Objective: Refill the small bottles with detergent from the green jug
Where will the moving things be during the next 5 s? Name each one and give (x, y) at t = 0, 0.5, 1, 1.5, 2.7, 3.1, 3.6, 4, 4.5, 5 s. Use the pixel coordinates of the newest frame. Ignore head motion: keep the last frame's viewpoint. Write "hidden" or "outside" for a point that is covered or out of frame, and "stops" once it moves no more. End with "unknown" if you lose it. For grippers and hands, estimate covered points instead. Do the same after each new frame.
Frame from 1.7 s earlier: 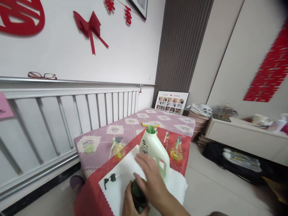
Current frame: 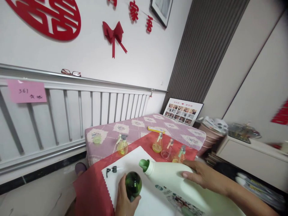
pale green detergent jug: hidden (184, 191) (184, 191) (182, 189) (181, 186) stops

